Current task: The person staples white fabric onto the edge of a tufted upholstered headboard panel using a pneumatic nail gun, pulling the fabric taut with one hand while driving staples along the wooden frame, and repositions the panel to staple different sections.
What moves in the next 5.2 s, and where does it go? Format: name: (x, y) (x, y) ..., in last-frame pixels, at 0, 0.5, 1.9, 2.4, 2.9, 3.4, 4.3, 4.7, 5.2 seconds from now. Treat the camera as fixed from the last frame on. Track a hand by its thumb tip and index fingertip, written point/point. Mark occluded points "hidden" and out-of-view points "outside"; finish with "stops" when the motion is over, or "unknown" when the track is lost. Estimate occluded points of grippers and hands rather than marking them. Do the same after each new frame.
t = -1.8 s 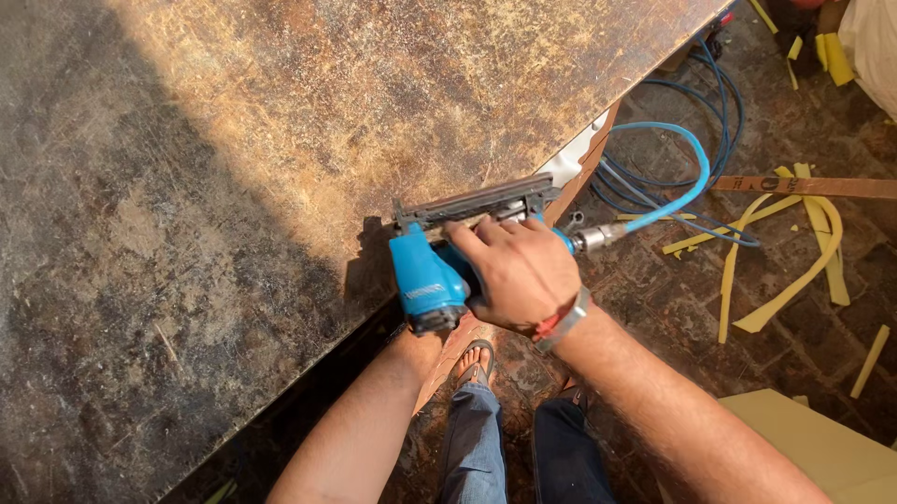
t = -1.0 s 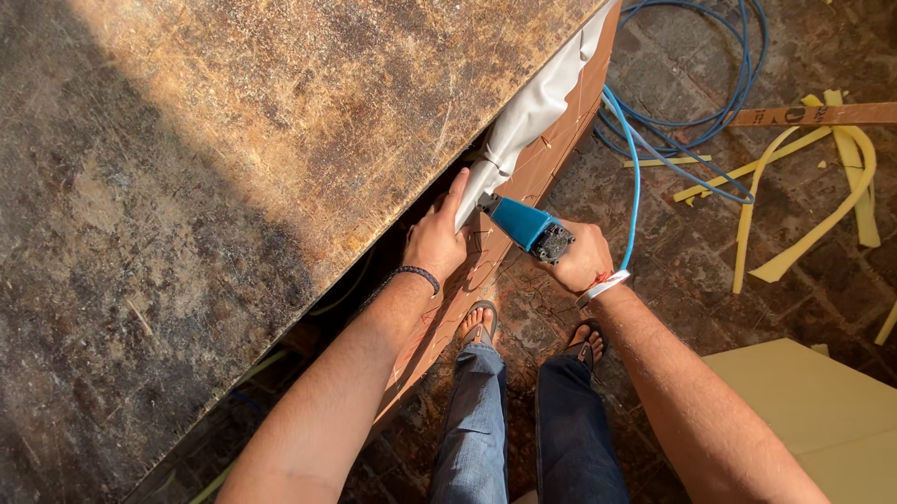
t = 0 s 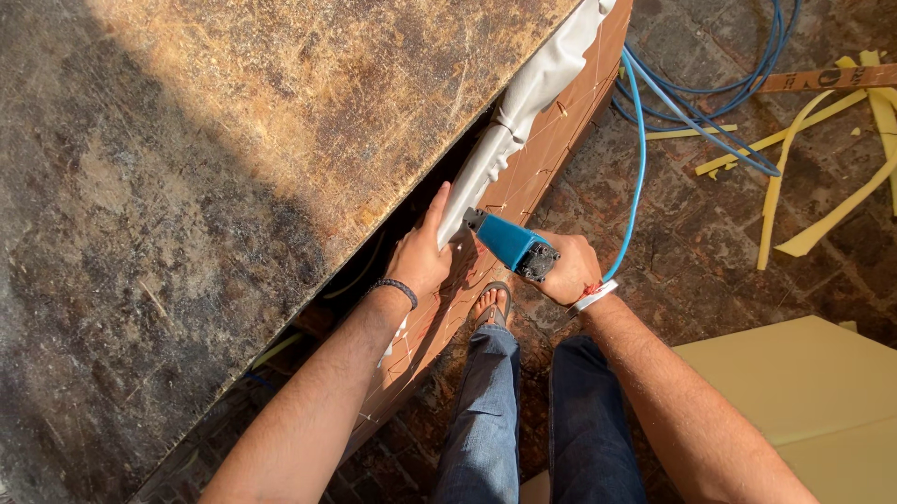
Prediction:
blue pneumatic staple gun: (512, 244) (494, 262) (440, 2) (440, 2) (440, 2) outside (649, 97) (634, 115) (673, 153)
upholstered headboard panel with white fabric: (469, 252) (461, 263) (545, 241) (538, 231) (516, 239) (565, 134) (504, 190) (494, 200) (513, 190)
left hand: (446, 250)/(441, 182) (441, 244)/(434, 177) (504, 297)/(481, 235) (585, 113)/(583, 97) (632, 111)/(631, 30) (580, 53)/outside (556, 117)/(554, 33) (548, 121)/(548, 37) (560, 117)/(551, 43)
right hand: (524, 265)/(525, 241) (498, 283)/(499, 258) (574, 91)/(597, 32) (670, 77)/(641, 90) (638, 83)/(612, 94) (469, 83)/outside (637, 131)/(647, 109) (629, 147)/(636, 121) (648, 179)/(653, 162)

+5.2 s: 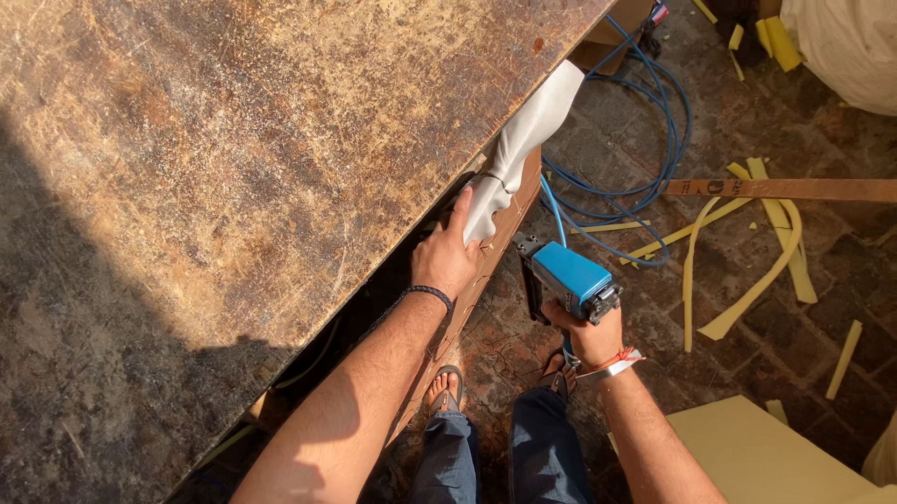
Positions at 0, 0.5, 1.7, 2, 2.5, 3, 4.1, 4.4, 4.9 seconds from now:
blue pneumatic staple gun: (569, 281) (554, 321) outside outside (554, 227) (492, 209) outside outside outside
upholstered headboard panel with white fabric: (474, 273) (436, 292) (283, 439) stops
left hand: (475, 245)/(461, 188) (409, 319)/(385, 271) outside/(340, 461) outside/(388, 493) (510, 256)/(494, 268) unknown
right hand: (547, 306)/(553, 289) (533, 344)/(537, 330) outside/(418, 489) outside/(606, 493) (552, 231)/(542, 233) (488, 176)/(494, 190) outside outside outside

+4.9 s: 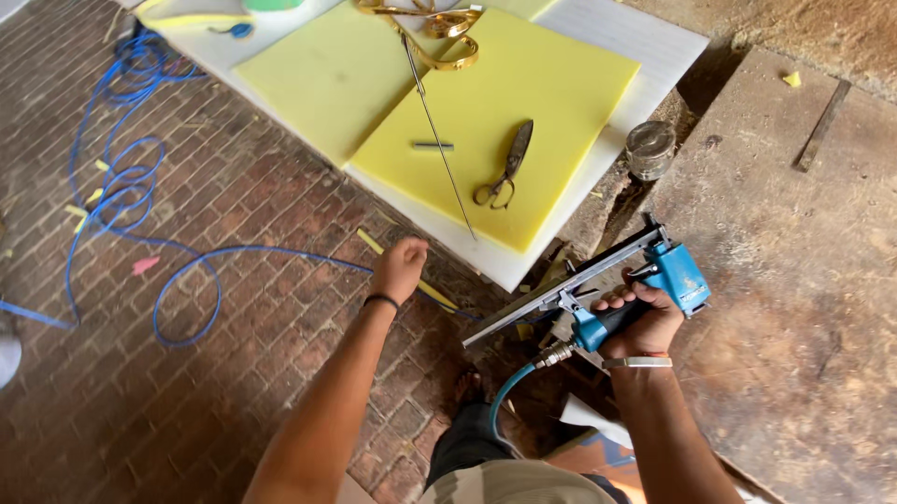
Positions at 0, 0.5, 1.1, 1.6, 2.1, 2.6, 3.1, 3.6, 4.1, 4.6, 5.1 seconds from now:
blue pneumatic staple gun: (626, 294) (615, 308) (620, 372) outside outside outside outside outside outside outside outside
upholstered headboard panel with white fabric: (603, 451) (603, 451) (603, 451) (603, 451) (603, 451) (603, 451) (603, 451) (603, 451) outside outside outside
strip of metal staples: (433, 146) (442, 157) (464, 304) outside outside hidden hidden hidden hidden hidden hidden
left hand: (425, 249)/(426, 243) (441, 185)/(452, 161) (463, 294)/(466, 287) outside outside outside outside outside outside outside outside
right hand: (639, 287)/(629, 277) (621, 308)/(615, 294) (627, 371)/(619, 350) outside outside outside outside outside outside outside outside

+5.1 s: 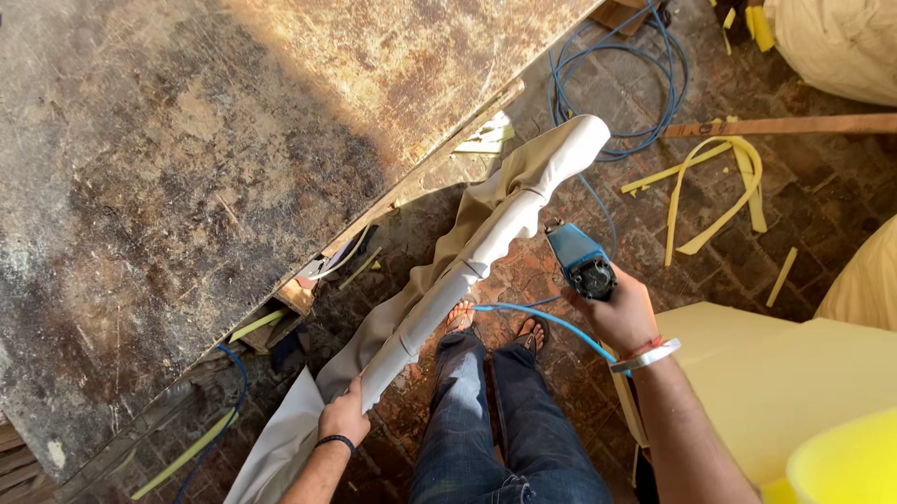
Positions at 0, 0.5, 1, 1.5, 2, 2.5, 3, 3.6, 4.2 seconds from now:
blue pneumatic staple gun: (579, 260) (556, 267) (556, 240) (539, 230) (520, 234) (506, 215) (490, 229) (477, 251) (470, 266)
upholstered headboard panel with white fabric: (435, 308) (458, 275) (472, 282) (462, 267) (444, 263) (444, 260) (442, 265) (431, 273) (427, 278)
left hand: (360, 413)/(355, 373) (454, 293)/(444, 263) (496, 219)/(502, 228) (498, 234)/(498, 199) (459, 226)/(462, 174) (449, 215)/(455, 163) (453, 221)/(455, 168) (425, 249)/(430, 196) (418, 256)/(430, 201)
right hand: (564, 296)/(579, 269) (555, 248)/(549, 261) (528, 237)/(533, 243) (511, 234)/(525, 235) (515, 260)/(524, 249) (505, 238)/(512, 229) (494, 250)/(503, 242) (475, 270)/(478, 253) (473, 281)/(481, 259)

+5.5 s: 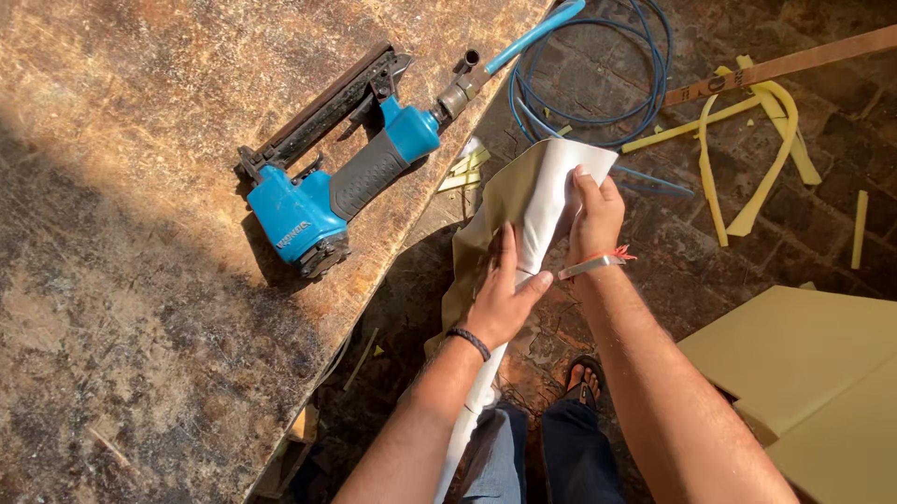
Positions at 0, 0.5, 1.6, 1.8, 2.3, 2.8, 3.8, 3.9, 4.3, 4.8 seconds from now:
blue pneumatic staple gun: (341, 175) (341, 175) (327, 149) (350, 169) (582, 220) (542, 250) outside outside outside outside
upholstered headboard panel with white fabric: (491, 336) (498, 334) (500, 246) (478, 258) (478, 280) (478, 291) (462, 342) (457, 342) (407, 413) (382, 446)
left hand: (547, 281)/(504, 228) (550, 271)/(532, 203) (519, 173)/(498, 180) (499, 168)/(490, 171) (484, 178)/(470, 181) (484, 178)/(472, 182) (507, 340)/(479, 307) (496, 356)/(470, 321) (469, 342)/(445, 311) (436, 378)/(415, 354)
right hand: (584, 168)/(572, 165) (585, 188)/(567, 199) (350, 195)/(295, 139) (379, 189)/(323, 145) (579, 256)/(580, 243) (546, 280)/(546, 263) (539, 49)/outside (451, 26)/outside (417, 160)/(389, 134) (431, 337)/(429, 296)

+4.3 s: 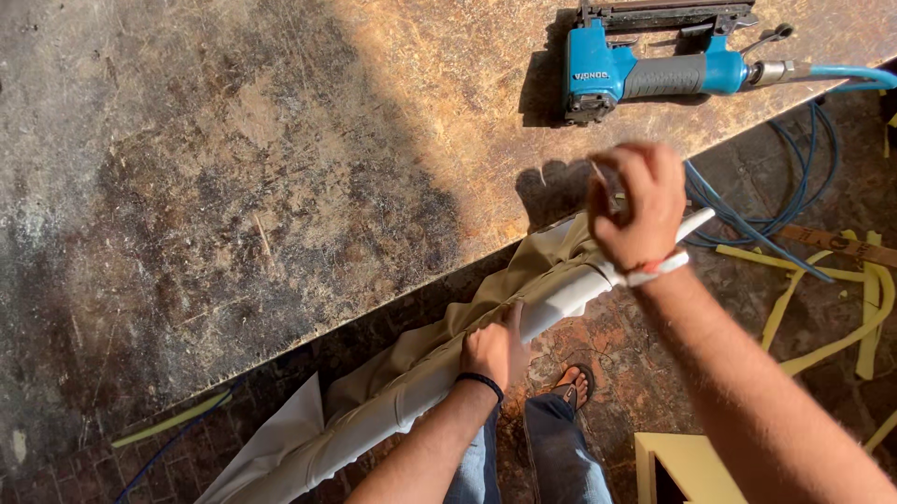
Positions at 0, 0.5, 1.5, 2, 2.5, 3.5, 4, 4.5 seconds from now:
upholstered headboard panel with white fabric: (442, 364) (413, 376) (484, 452) outside outside outside outside outside
left hand: (521, 341)/(514, 306) (481, 352)/(474, 324) (341, 479)/(345, 431) (385, 465)/(370, 407) outside outside unknown
right hand: (595, 189)/(591, 160) (501, 321)/(514, 288) outside unknown

